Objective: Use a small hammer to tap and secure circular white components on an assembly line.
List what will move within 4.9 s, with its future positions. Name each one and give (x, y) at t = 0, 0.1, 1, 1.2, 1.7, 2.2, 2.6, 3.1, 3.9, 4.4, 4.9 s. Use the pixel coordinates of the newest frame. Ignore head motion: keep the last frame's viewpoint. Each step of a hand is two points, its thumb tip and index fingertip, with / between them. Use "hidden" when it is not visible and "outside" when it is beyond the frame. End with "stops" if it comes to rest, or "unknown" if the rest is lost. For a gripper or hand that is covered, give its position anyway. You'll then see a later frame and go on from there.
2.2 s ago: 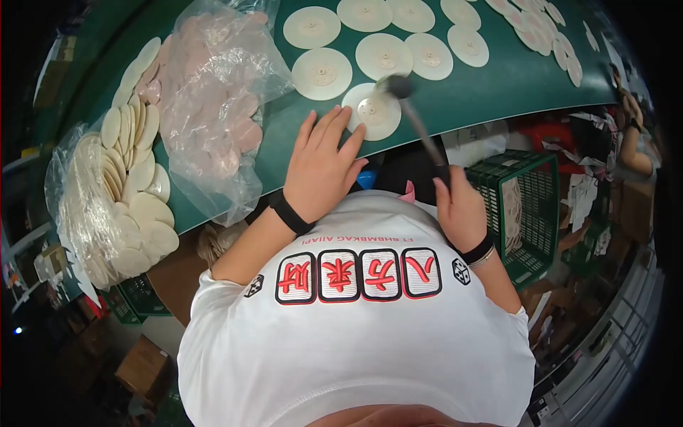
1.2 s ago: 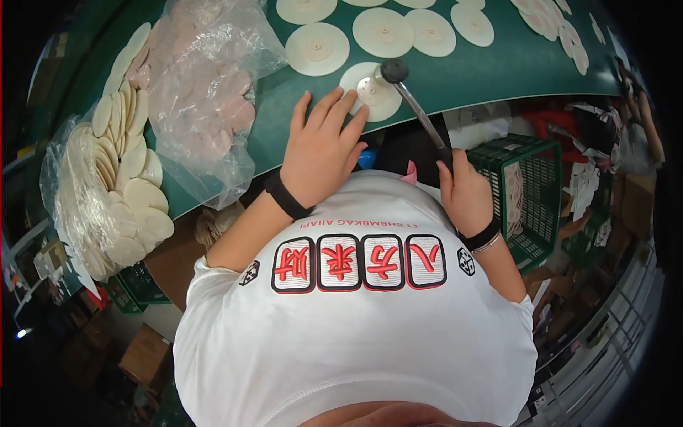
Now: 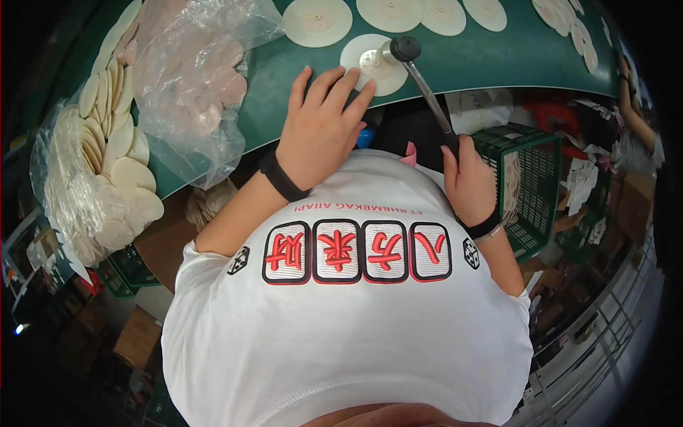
small mallet hammer: (431, 98) (435, 98) (448, 107) (434, 103) (445, 95) (442, 91) (472, 56) (485, 61) (486, 68) (487, 60) (419, 97)
white disc with pink center: (374, 65) (374, 66) (374, 67) (371, 69) (368, 66) (373, 93) (386, 89) (401, 95) (408, 113) (360, 70) (352, 71)
left hand: (357, 124)/(375, 87) (358, 124)/(377, 87) (360, 131)/(384, 93) (359, 130)/(385, 92) (359, 129)/(378, 94) (350, 122)/(375, 100) (355, 80)/(366, 76) (365, 78)/(383, 87) (395, 114)/(398, 95) (333, 86)/(350, 70) (340, 117)/(345, 87)
right hand: (450, 151)/(459, 140) (449, 153)/(457, 144) (449, 159)/(460, 147) (446, 157)/(457, 149) (449, 156)/(457, 147) (451, 154)/(456, 142) (427, 110)/(442, 95) (439, 108)/(453, 97) (443, 114)/(455, 106) (465, 121)/(462, 114) (442, 157)/(447, 139)

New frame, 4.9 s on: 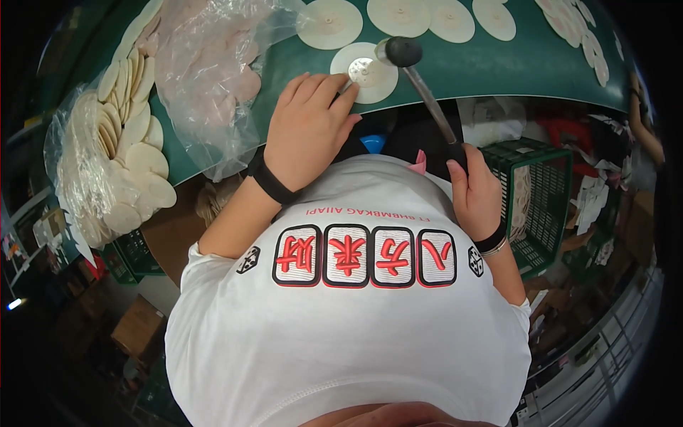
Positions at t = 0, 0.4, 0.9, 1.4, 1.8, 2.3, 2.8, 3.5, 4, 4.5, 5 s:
small mallet hammer: (429, 101) (420, 102) (417, 90) (425, 82) (463, 58) (476, 58) (575, 69) (579, 90) (431, 85) (394, 71) (390, 72)
white disc with pink center: (364, 73) (364, 71) (364, 71) (370, 81) (378, 77) (403, 92) (515, 70) hidden hidden hidden hidden
white disc with pink center: (329, 22) (329, 22) (329, 22) (329, 22) (329, 22) (329, 22) (329, 22) (323, 23) (335, 61) (342, 61) (348, 60)
left hand: (350, 117)/(356, 88) (351, 119)/(358, 87) (351, 122)/(358, 89) (353, 121)/(362, 97) (345, 93)/(345, 71) (363, 81)/(374, 82) (300, 58)/(294, 26) (333, 75)/(314, 34) (346, 124)/(338, 80) (348, 122)/(347, 82) (353, 122)/(356, 79)
right hand: (449, 162)/(456, 145) (446, 162)/(456, 141) (445, 151)/(455, 129) (443, 146)/(444, 129) (446, 125)/(448, 116) (438, 109)/(448, 99) (535, 89)/(540, 95) (552, 97)/(542, 85) (460, 140)/(457, 125) (431, 131)/(429, 92) (428, 129)/(422, 96)

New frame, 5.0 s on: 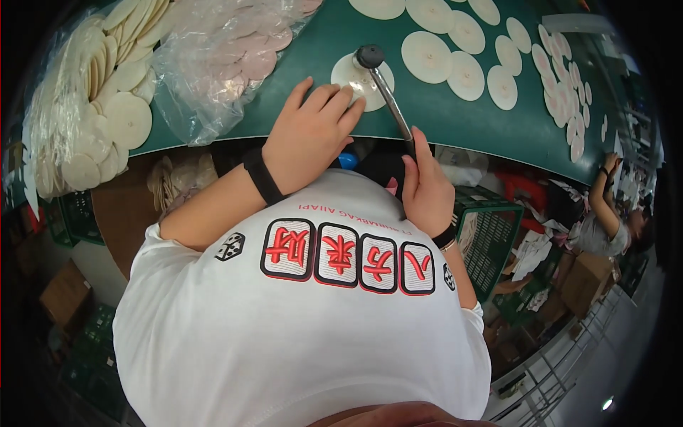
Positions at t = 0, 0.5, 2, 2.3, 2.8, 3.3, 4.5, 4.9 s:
small mallet hammer: (392, 104) (428, 110) (412, 101) (425, 106) (401, 106) (400, 111) (408, 116) (402, 123)
left hand: (345, 138)/(364, 101) (344, 137)/(362, 101) (349, 138)/(353, 92) (341, 139)/(349, 92) (348, 147)/(356, 103) (341, 139)/(347, 94) (336, 140)/(353, 101) (332, 138)/(354, 103)
right hand: (409, 163)/(413, 133) (423, 168)/(434, 139) (424, 158)/(434, 126) (423, 169)/(431, 138) (414, 166)/(422, 135) (419, 173)/(428, 142) (418, 180)/(427, 150) (419, 186)/(429, 155)

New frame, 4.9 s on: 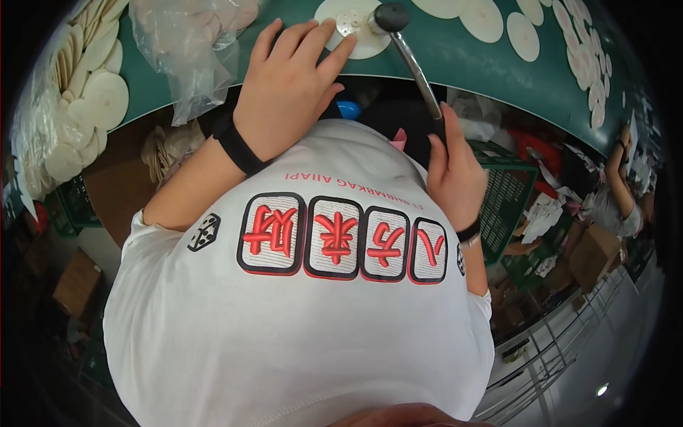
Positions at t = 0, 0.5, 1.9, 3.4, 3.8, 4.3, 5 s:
small mallet hammer: (415, 67) (452, 66) (532, 63) (561, 63) (413, 61) (414, 60) (399, 50)
white disc with pink center: (353, 26) (345, 42) (445, 69) hidden hidden hidden hidden
white disc with pink center: hidden hidden outside outside (350, 25) stops
left hand: (332, 85)/(357, 43) (328, 80)/(352, 59) (318, 8)/outside (353, 52)/outside (332, 101)/(346, 46) stops
right hand: (436, 139)/(448, 104) (450, 139)/(462, 110) (479, 93)/(491, 91) (529, 79)/(519, 78) (449, 127)/(458, 102) (431, 129)/(440, 99) (425, 123)/(433, 91)

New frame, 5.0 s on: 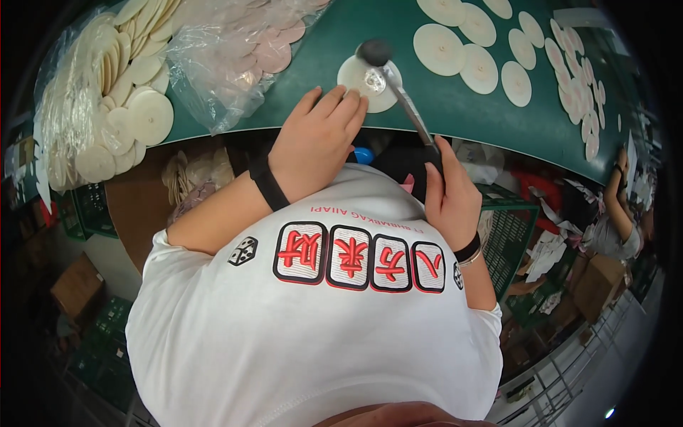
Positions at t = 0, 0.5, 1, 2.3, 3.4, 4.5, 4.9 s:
small mallet hammer: (407, 102) (433, 95) (412, 111) (437, 105) (418, 109) (395, 95) (470, 99)
white disc with pink center: (369, 83) (363, 80) (364, 83) (359, 76) (359, 77) (365, 81) (380, 108)
left hand: (348, 146)/(364, 99) (357, 145)/(368, 98) (339, 136)/(351, 92) (336, 135)/(355, 91) (337, 138)/(354, 95) (343, 137)/(360, 102) (353, 112)/(361, 93)
right hand: (427, 167)/(434, 139) (441, 163)/(450, 138) (433, 174)/(439, 147) (435, 167)/(448, 138) (432, 174)/(441, 145) (430, 152)/(432, 123) (446, 146)/(448, 136)

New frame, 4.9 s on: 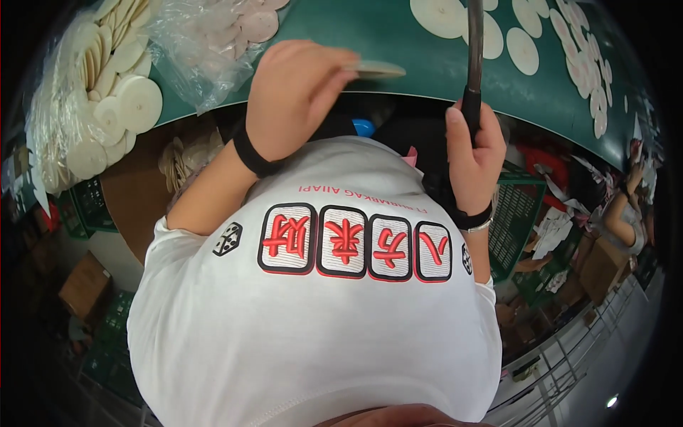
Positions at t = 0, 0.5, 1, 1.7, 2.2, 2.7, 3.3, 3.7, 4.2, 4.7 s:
small mallet hammer: (474, 62) (478, 60) (493, 77) (494, 81) (555, 96) (593, 102) (582, 91) (582, 80) stops
white disc with pink center: (374, 70) (390, 77) (404, 89) (409, 94) (478, 87) hidden hidden hidden hidden hidden
white disc: (439, 13) (439, 13) (439, 13) (439, 13) (439, 13) (439, 13) (439, 13) (439, 13) (439, 13) outside
white disc: (489, 35) (489, 35) (489, 35) (489, 35) (489, 35) (489, 35) (489, 35) (489, 35) (489, 35) (421, 19)
white disc: (522, 50) (522, 50) (522, 50) (522, 50) (522, 50) (522, 50) (522, 50) (522, 50) (475, 5) (469, 7)
left hand: (345, 77)/(352, 56) (361, 54)/(379, 62) (390, 80)/(397, 76) (393, 88)/(402, 84) (365, 80)/(377, 65) (387, 85)/(401, 63) (505, 12)/outside (493, 18)/outside outside (355, 72)/(397, 15)
right hand: (449, 111)/(451, 101) (432, 96)/(440, 91) (442, 108)/(453, 100) (440, 111)/(454, 102) (501, 111)/(511, 114) (571, 86)/(570, 95) (550, 85)/(542, 86) (545, 80)/(536, 84) stops

